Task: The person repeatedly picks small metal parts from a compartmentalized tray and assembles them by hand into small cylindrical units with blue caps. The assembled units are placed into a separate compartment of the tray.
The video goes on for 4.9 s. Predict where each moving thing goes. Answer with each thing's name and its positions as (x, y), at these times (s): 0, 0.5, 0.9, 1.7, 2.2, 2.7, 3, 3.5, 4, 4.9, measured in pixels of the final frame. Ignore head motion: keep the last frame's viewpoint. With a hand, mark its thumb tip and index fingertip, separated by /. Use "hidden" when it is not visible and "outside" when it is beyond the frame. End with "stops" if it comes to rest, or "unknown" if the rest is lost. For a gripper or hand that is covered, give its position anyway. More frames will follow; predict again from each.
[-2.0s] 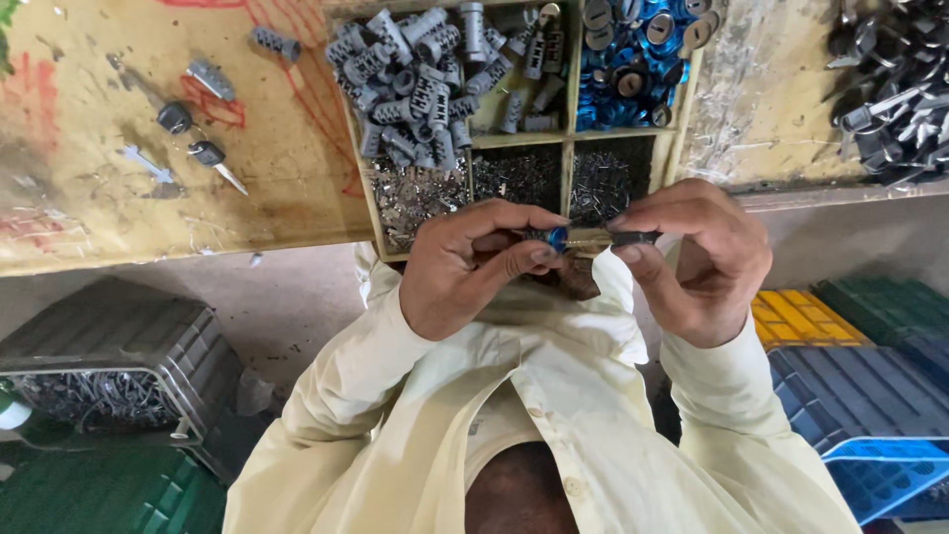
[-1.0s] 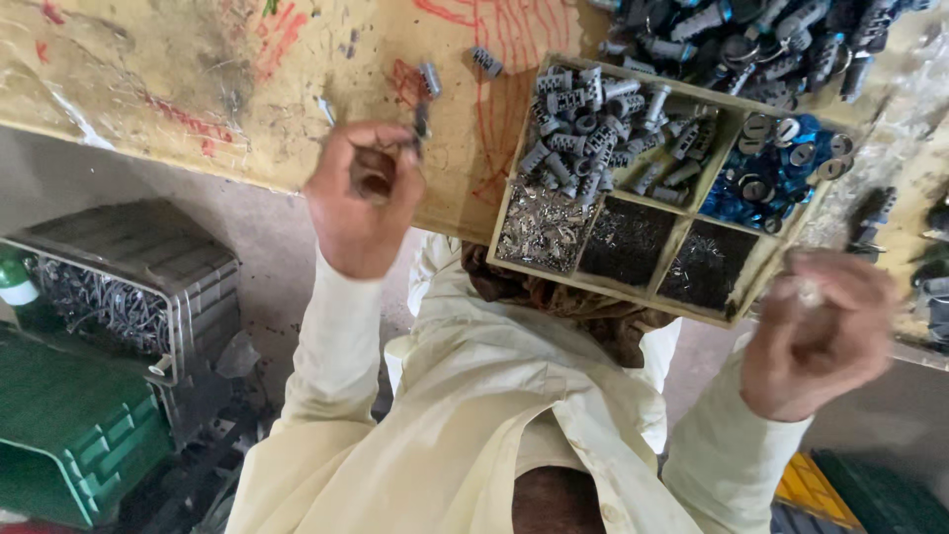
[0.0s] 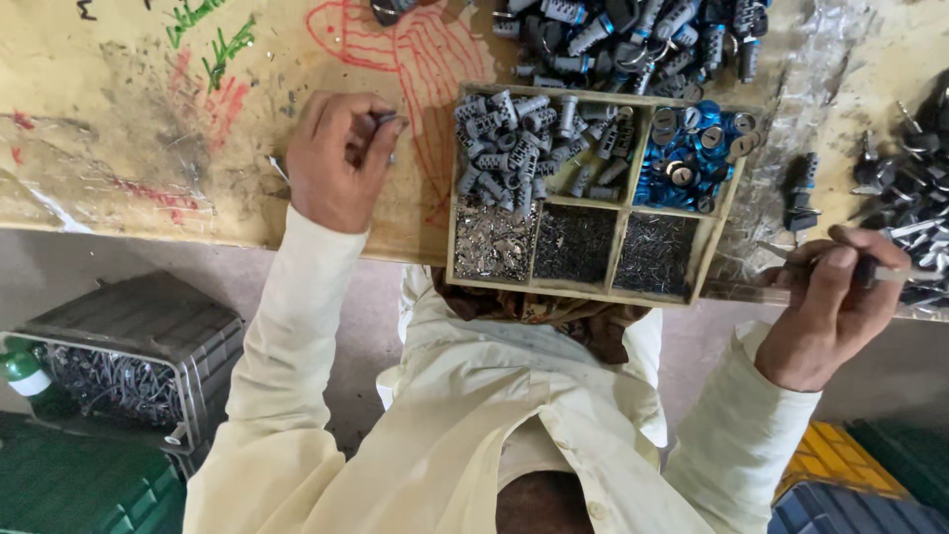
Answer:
single black-headed key: (808, 263) (784, 212) (763, 207) stops
single black-headed key: (869, 271) (810, 245) (770, 228) stops
tiny metal shutter piece: hidden hidden hidden (510, 248) (526, 252) (503, 249) (552, 278) (566, 288) (566, 274) (606, 292)
left hand: (398, 122)/(382, 106) (628, 198)/(631, 164) (508, 258)/(501, 245) (500, 261)/(497, 236) (510, 260)/(515, 244) (490, 261)/(496, 240) (539, 281)/(549, 268) (546, 292)/(559, 278) (553, 293)/(554, 268) (586, 294)/(607, 294)
right hand: (834, 244)/(836, 240) (787, 235)/(819, 215) (571, 262)/(571, 245) (567, 264)/(565, 257) (573, 278)/(576, 266) (569, 273)/(577, 261) (570, 285)/(570, 275) (583, 293)/(578, 284) (578, 284)/(590, 269) (612, 292)/(636, 287)

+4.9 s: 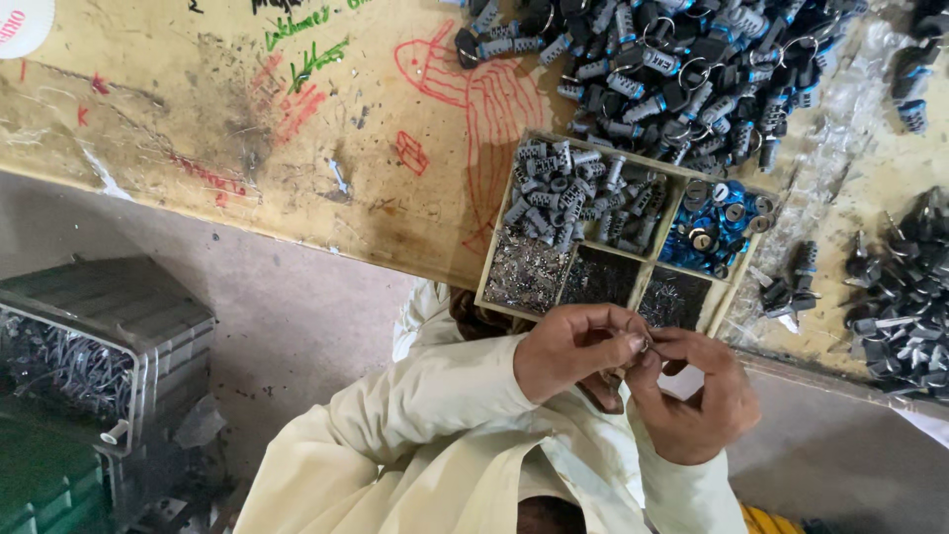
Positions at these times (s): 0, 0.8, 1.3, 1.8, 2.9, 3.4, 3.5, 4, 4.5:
grey slotted cylinder: hidden hidden hidden (647, 307) (618, 341) (615, 321) (643, 320) (615, 317) (651, 341)
tiny metal shutter piece: (645, 343) (626, 312) (585, 332) (604, 314) (610, 331) hidden hidden hidden hidden
left hand: (629, 342)/(643, 345) (609, 317)/(624, 316) (581, 338)/(602, 332) (595, 317)/(597, 307) (601, 343)/(596, 328) (611, 336)/(606, 308) (628, 357)/(645, 319) (604, 339)/(615, 321) (641, 352)/(661, 329)
right hand: (650, 344)/(675, 343) (624, 326)/(643, 332) (606, 336)/(607, 335) (637, 317)/(665, 300) (621, 340)/(638, 325) (629, 333)/(636, 321) (635, 332)/(658, 322) (718, 272)/(731, 266) (680, 355)/(704, 330)

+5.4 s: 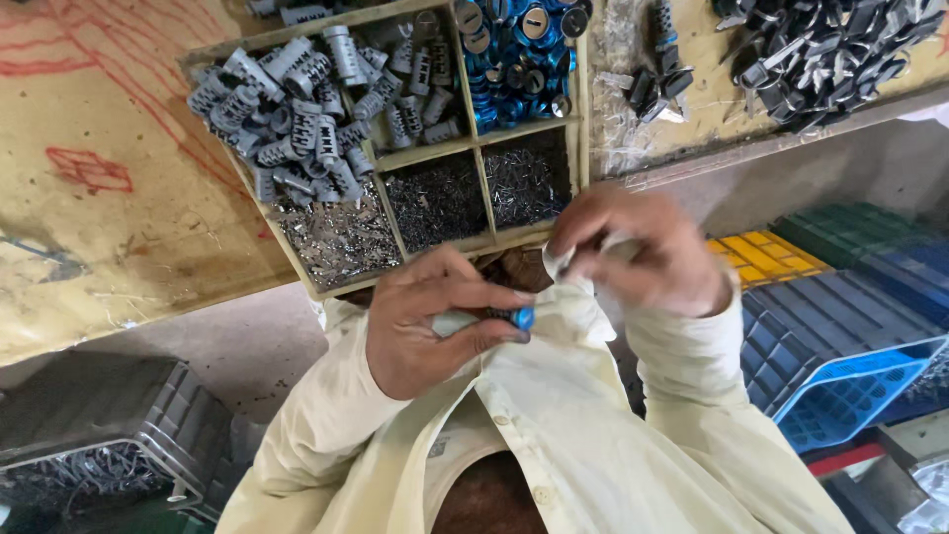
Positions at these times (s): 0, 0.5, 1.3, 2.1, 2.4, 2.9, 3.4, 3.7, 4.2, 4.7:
grey lock cylinder with blue cap: (664, 25) (664, 25) (404, 243) hidden hidden hidden hidden hidden hidden hidden
black-headed keys on a ring: (673, 74) (671, 84) (432, 290) hidden hidden hidden hidden hidden hidden hidden
grey slotted cylinder: (500, 314) (497, 277) (408, 312) hidden hidden hidden hidden hidden hidden hidden
blue metal cap: (523, 317) (519, 279) hidden hidden hidden hidden hidden hidden hidden hidden
tiny metal shutter piece: hidden hidden hidden hidden (346, 330) (451, 263) (454, 254) (439, 267) (465, 263) (513, 249)
left hand: (511, 346)/(514, 303) (503, 297)/(510, 264) (430, 332)/(425, 305) (349, 307)/(325, 291) (342, 337)/(337, 327) (429, 282)/(442, 259) (432, 277)/(436, 257) (432, 279)/(440, 260) (458, 284)/(449, 258) (497, 265)/(507, 254)
right hand: (561, 279)/(551, 258) (685, 124)/(705, 99) (451, 324)/(453, 290) (435, 246)/(425, 231) (431, 263)/(429, 245) (485, 259)/(491, 257) (469, 259)/(484, 257) (465, 237)/(489, 225) (527, 209)/(527, 195) (544, 249)/(563, 238)

